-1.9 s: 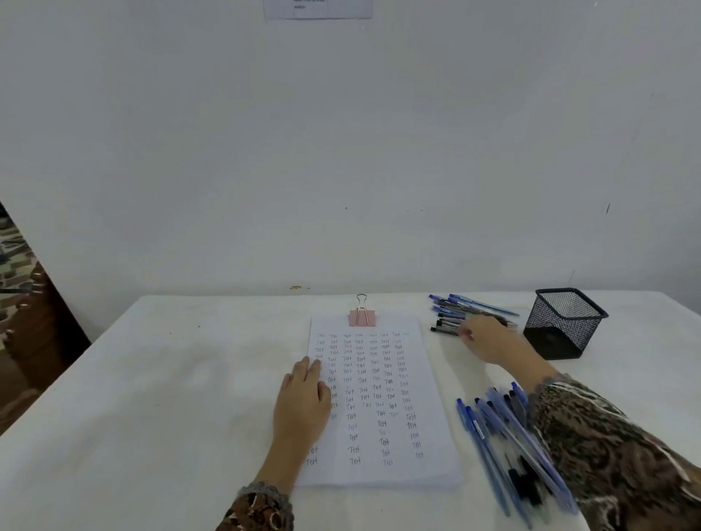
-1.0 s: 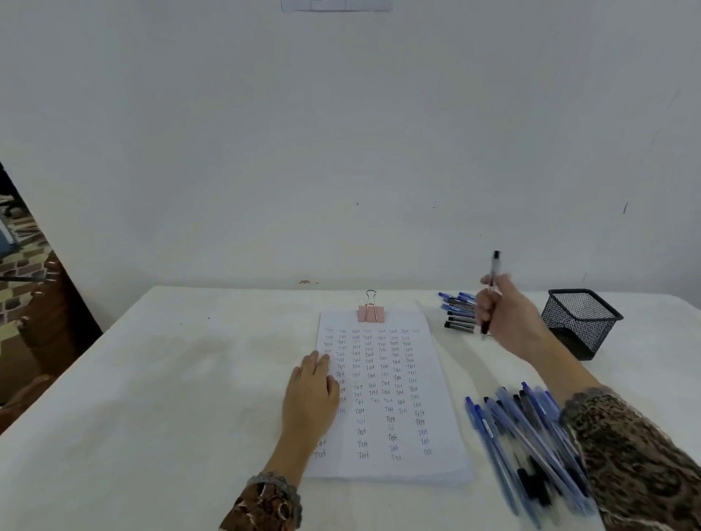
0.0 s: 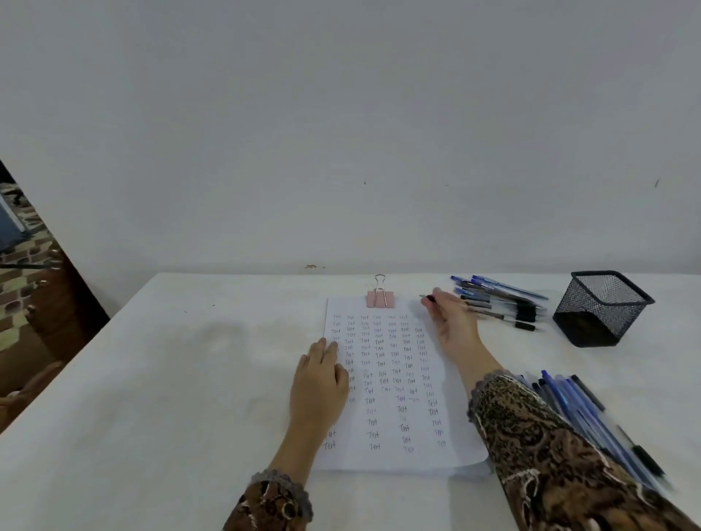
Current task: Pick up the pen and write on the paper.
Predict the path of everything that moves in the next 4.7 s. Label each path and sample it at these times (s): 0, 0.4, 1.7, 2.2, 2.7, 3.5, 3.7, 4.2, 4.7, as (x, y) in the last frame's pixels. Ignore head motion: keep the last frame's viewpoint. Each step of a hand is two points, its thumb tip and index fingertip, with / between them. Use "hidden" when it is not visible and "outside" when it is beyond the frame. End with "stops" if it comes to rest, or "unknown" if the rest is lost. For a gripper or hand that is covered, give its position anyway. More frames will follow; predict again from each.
clear pen with black grip: (462, 307) (466, 298) (460, 299) (459, 297) (456, 300) (435, 356) (445, 359) (505, 353) (554, 424)
right hand: (440, 290)/(440, 296) (432, 311)/(453, 311) (433, 314)/(448, 313) (434, 313)/(447, 314) (437, 314)/(447, 313) (447, 336)/(437, 333) (459, 346)/(449, 336) (500, 344)/(495, 347) (525, 407)/(536, 403)

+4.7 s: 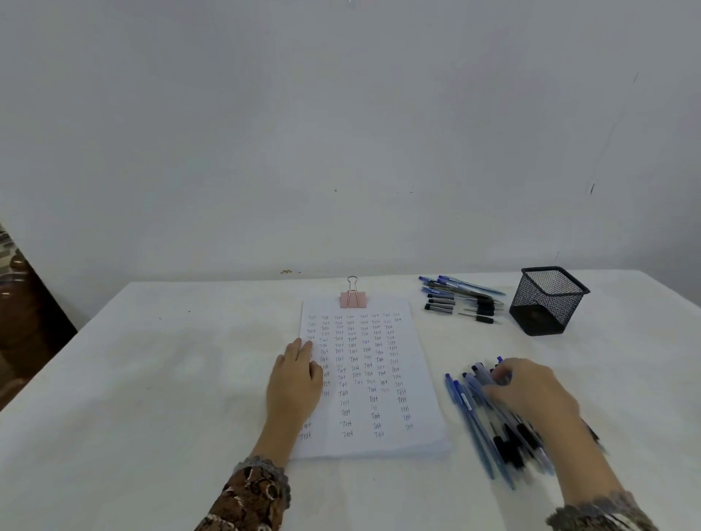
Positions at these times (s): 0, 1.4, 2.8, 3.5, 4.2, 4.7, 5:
clear pen with black grip: (461, 314) (425, 313) (432, 306) (433, 307) (435, 313) (433, 328) (505, 375)
right hand: (482, 387)/(491, 384) (448, 305)/(417, 291) (406, 314)/(423, 313) (409, 315)/(423, 316) (447, 293)/(430, 304) (432, 310)/(424, 308) (493, 372)/(498, 365)

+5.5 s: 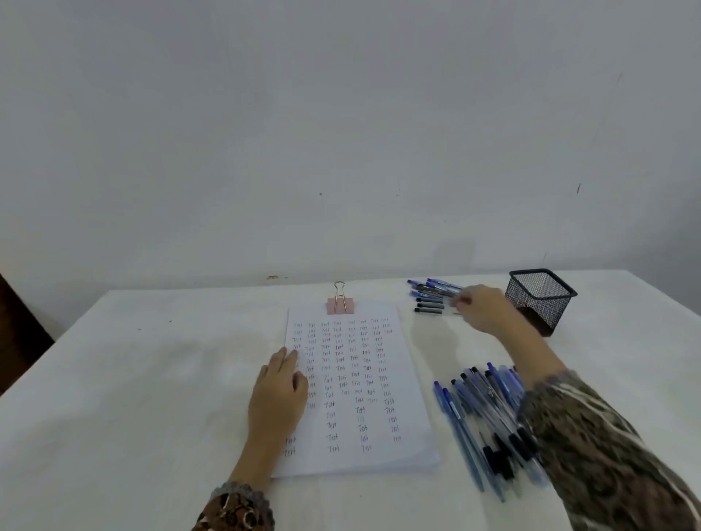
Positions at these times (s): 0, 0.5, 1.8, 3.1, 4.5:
clear pen with black grip: (447, 312) (446, 320) (421, 310) (422, 316) (425, 316)
right hand: (461, 300)/(450, 302) (430, 319)/(432, 315) (436, 299)/(413, 302) (396, 328)/(413, 327) (427, 290)/(413, 304)

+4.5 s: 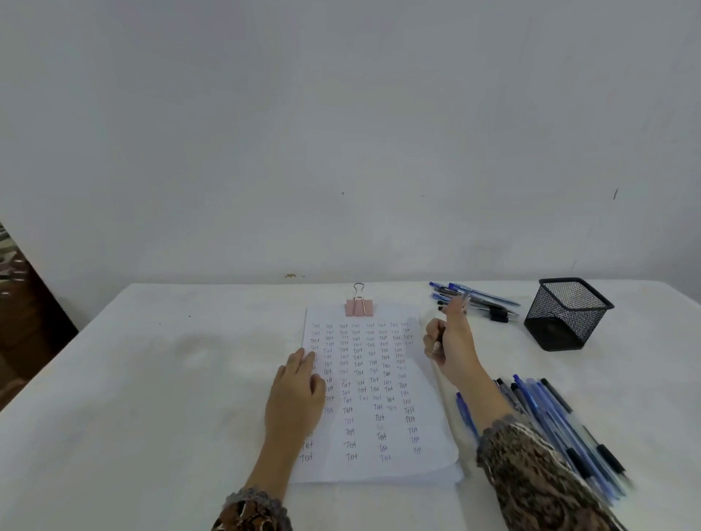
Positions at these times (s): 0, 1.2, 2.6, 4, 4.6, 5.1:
clear pen with black grip: (449, 323) (567, 423) hidden hidden hidden hidden
clear pen with black grip: (478, 314) (478, 314) (479, 290) (446, 326) stops
right hand: (452, 296)/(437, 310) (539, 414)/(542, 407) (507, 255)/(483, 281) (417, 338)/(441, 333) stops

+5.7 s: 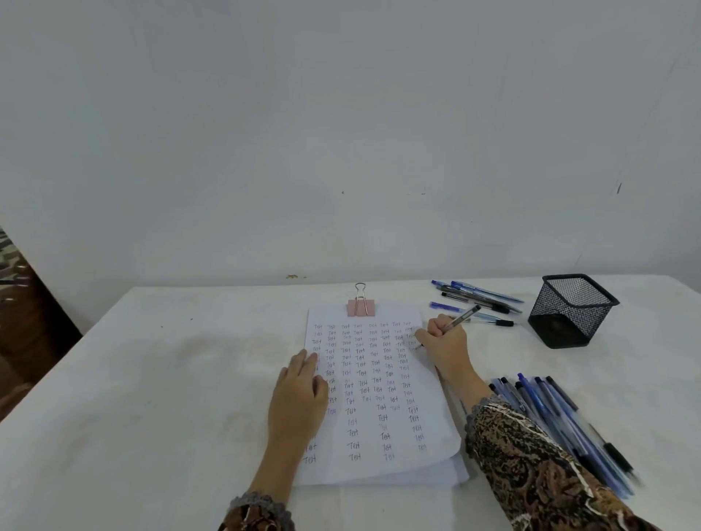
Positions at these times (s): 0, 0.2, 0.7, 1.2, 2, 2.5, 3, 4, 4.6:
clear pen with black grip: (450, 326) (456, 327) (455, 353) (449, 372) (568, 423) hidden hidden hidden hidden
clear pen with black grip: (483, 321) (483, 321) (483, 321) (483, 321) (483, 321) (475, 320) (473, 287) (455, 327) (451, 328)
right hand: (422, 336)/(441, 337) (425, 332)/(449, 335) (460, 331)/(445, 329) (457, 357)/(452, 358) (533, 420)/(541, 407) (479, 323)/(462, 311) (484, 258)/(469, 277) (452, 308)/(433, 312) (420, 342)/(441, 340)

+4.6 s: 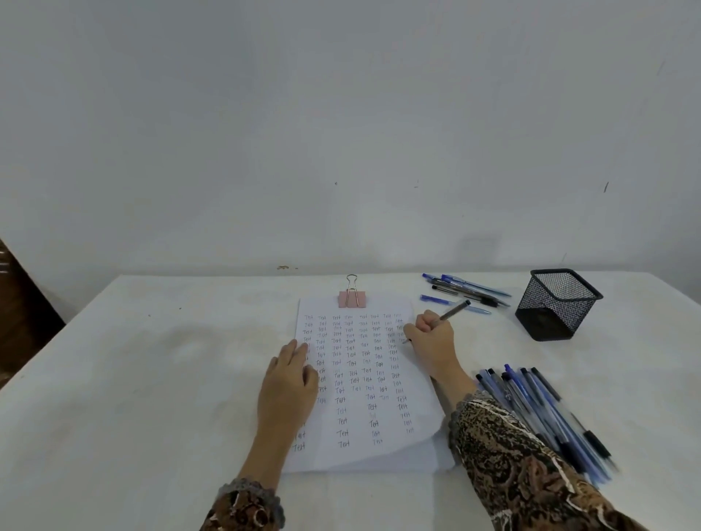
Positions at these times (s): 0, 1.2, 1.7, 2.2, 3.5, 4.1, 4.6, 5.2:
clear pen with black grip: (440, 320) (438, 318) (439, 318) (440, 333) (543, 403) hidden hidden hidden
blue ballpoint pen: (456, 305) (456, 305) (456, 305) (456, 305) (456, 305) (456, 304) (457, 278) (436, 324)
right hand: (410, 333)/(430, 331) (411, 332)/(430, 334) (413, 332)/(433, 332) (447, 319)/(432, 321) (525, 403)/(533, 393) (462, 305)/(457, 292) (452, 280)/(449, 279) (424, 307)/(415, 319)

